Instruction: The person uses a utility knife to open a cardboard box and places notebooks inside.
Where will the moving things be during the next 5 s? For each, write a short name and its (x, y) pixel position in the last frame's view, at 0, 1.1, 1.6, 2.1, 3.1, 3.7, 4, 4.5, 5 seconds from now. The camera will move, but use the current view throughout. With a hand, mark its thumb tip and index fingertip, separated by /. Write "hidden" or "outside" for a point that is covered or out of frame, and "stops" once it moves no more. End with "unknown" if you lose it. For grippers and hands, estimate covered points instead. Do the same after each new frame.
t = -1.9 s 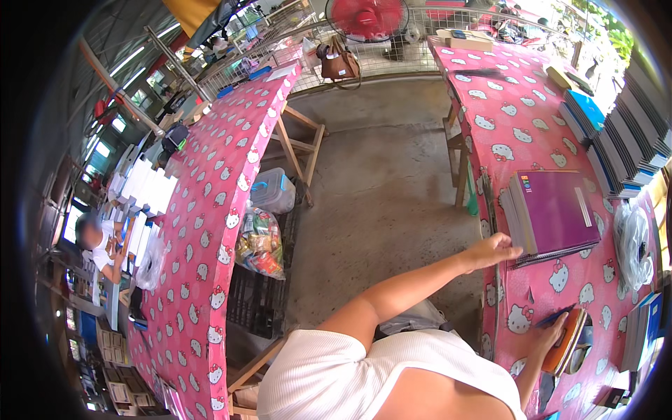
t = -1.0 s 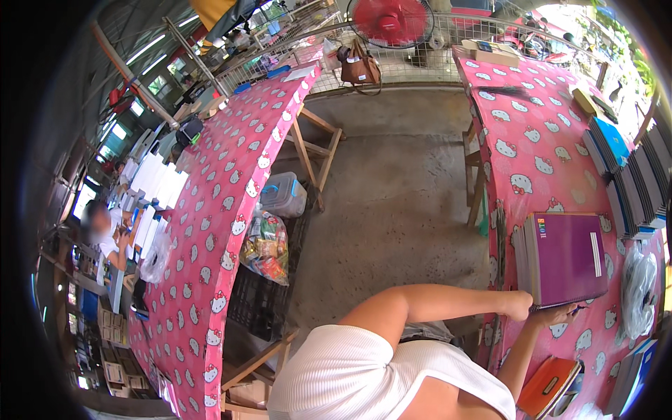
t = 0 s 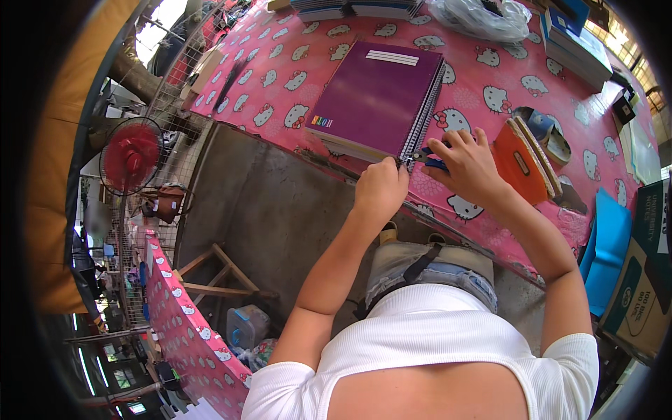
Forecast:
left hand: (404, 166)/(391, 174) (402, 166)/(394, 173) (395, 165)/(388, 170) (402, 168)/(394, 165) (402, 171)/(398, 170) (401, 172)/(394, 167) (409, 176)/(400, 170) (406, 174)/(398, 169) (404, 181)/(396, 182)
right hand: (429, 169)/(434, 144) (423, 168)/(440, 141) (424, 171)/(445, 160) (421, 170)/(443, 153) (424, 175)/(444, 162) (435, 176)/(452, 162) (426, 172)/(444, 157) (431, 180)/(447, 165) (430, 181)/(445, 164)

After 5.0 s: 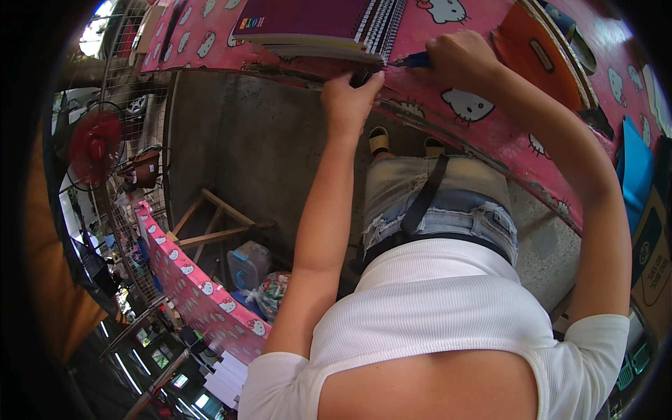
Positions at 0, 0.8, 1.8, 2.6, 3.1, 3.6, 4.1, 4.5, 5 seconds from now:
blue-handled wire cutters: (413, 61) (469, 49) (437, 56) (399, 47) (387, 42) (387, 43) (390, 44) (397, 51) (399, 47)
left hand: (383, 75)/(373, 78) (440, 82)/(441, 87) outside (375, 6)/outside (373, 2)/outside unknown
right hand: (419, 73)/(438, 53) (468, 41)/(447, 64) (441, 55)/(434, 51) (404, 59)/(403, 34) (397, 49)/(398, 26) (396, 53)/(394, 23) (403, 52)/(405, 28) (400, 59)/(405, 33) (396, 55)/(409, 40)

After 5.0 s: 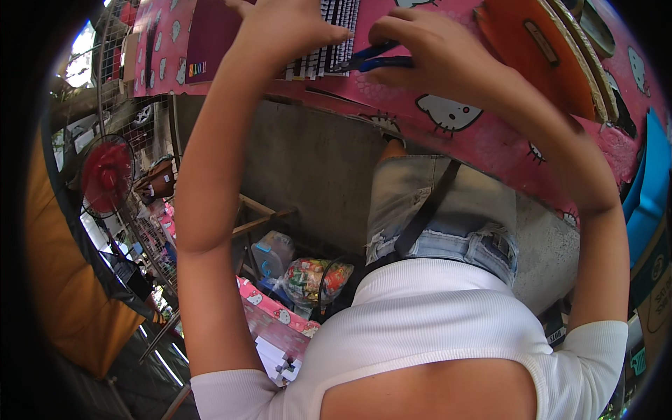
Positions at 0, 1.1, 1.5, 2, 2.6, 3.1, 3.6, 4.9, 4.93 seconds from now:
stack of spiral notebooks with purple cover: (252, 29) (252, 29) (252, 29) (252, 29) (252, 29) (252, 29) (252, 29) outside outside
blue-handled wire cutters: (368, 59) (381, 58) (373, 60) (375, 72) (370, 71) (361, 75) (362, 70) (398, 31) (398, 31)
right hand: (363, 73)/(381, 43) (396, 60)/(390, 36) (389, 71)/(386, 46) (388, 76)/(412, 63) (390, 67)/(411, 53) (376, 65)/(397, 46) (362, 66)/(367, 31) unknown

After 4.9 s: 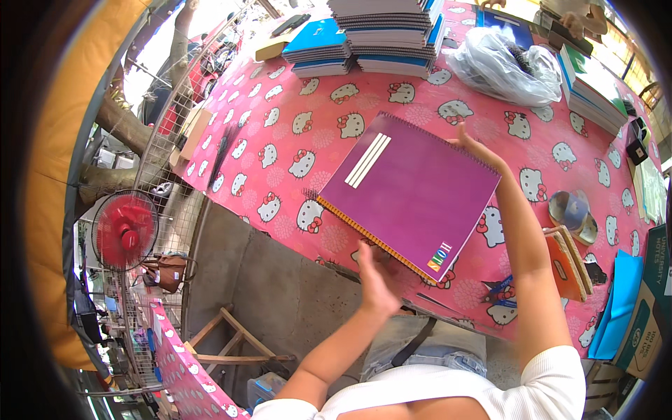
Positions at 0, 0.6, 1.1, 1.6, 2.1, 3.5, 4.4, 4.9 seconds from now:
stack of spiral notebooks with purple cover: (410, 194) (403, 184) (394, 188) (385, 174) (407, 198) stops
blue-handled wire cutters: (500, 290) (500, 290) (500, 290) (503, 299) (497, 255) (481, 278) (467, 280) (469, 278)
left hand: (354, 238)/(373, 232) (327, 195)/(355, 202) (349, 245)/(362, 228) (299, 210)/(334, 188) (430, 278)/(412, 270) (415, 270)/(402, 262) (433, 270)/(418, 266) (422, 268)/(414, 257)
right hand: (463, 122)/(437, 145) (492, 184)/(452, 177) (506, 156)/(496, 144) (497, 302)/(499, 276) (477, 249)/(478, 231) (460, 266)/(481, 245) (451, 267)/(472, 242) (452, 266)/(473, 240)

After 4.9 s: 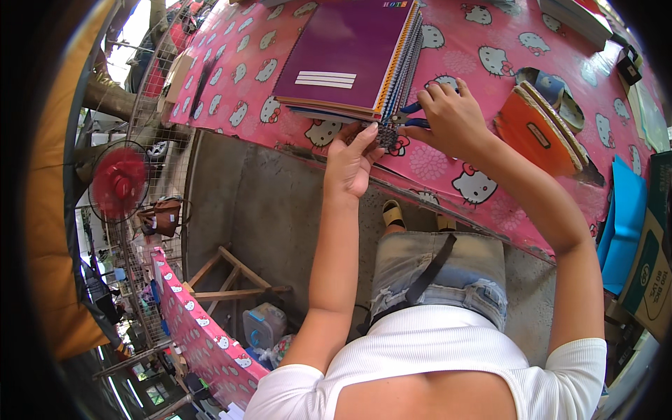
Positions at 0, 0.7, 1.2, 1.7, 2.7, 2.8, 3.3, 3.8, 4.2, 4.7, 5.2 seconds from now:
blue-handled wire cutters: (408, 115) (413, 120) (410, 122) (410, 125) (410, 126) (413, 123) (425, 124) (415, 128) stops
left hand: (371, 128)/(365, 122) (383, 132)/(366, 126) (381, 134)/(366, 127) (386, 134)/(376, 128) (392, 137)/(380, 132) (392, 136)/(379, 132) (390, 137)/(382, 133) (390, 137)/(382, 135) (395, 137)/(388, 136) (393, 138)/(386, 136) (393, 143)/(381, 140)
right hand: (405, 128)/(427, 101) (410, 131)/(431, 106) (407, 134)/(436, 122) (409, 138)/(433, 119) (408, 136)/(436, 124) (409, 133)/(430, 112) (423, 133)/(441, 112) (418, 142)/(440, 127) (414, 139)/(434, 118) (416, 137)/(433, 114) (421, 137)/(437, 112)

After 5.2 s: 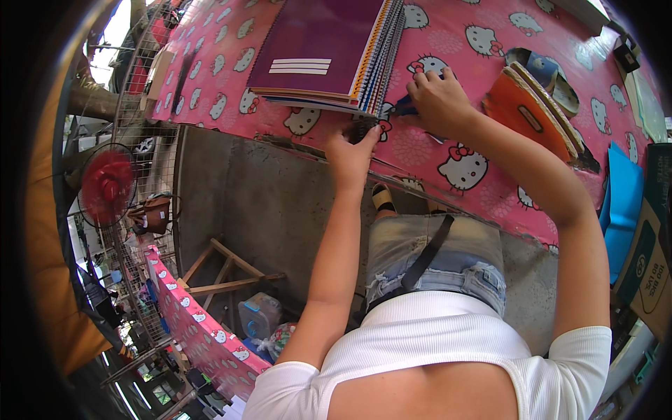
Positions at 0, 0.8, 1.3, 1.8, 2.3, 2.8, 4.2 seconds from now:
blue-handled wire cutters: (402, 107) (474, 114) (457, 110) (398, 104) (399, 114) (386, 104) (400, 111)
left hand: (376, 127)/(363, 125) (457, 63)/(453, 59) outside (392, 57)/(388, 18) (386, 60)/(395, 29) (378, 67)/(395, 39) (380, 83)/(391, 43)
right hand: (405, 121)/(422, 94) (491, 95)/(456, 110) (470, 96)/(439, 114) (402, 122)/(400, 97) (385, 110)/(389, 111) (385, 112)/(391, 99) (400, 119)/(402, 91)

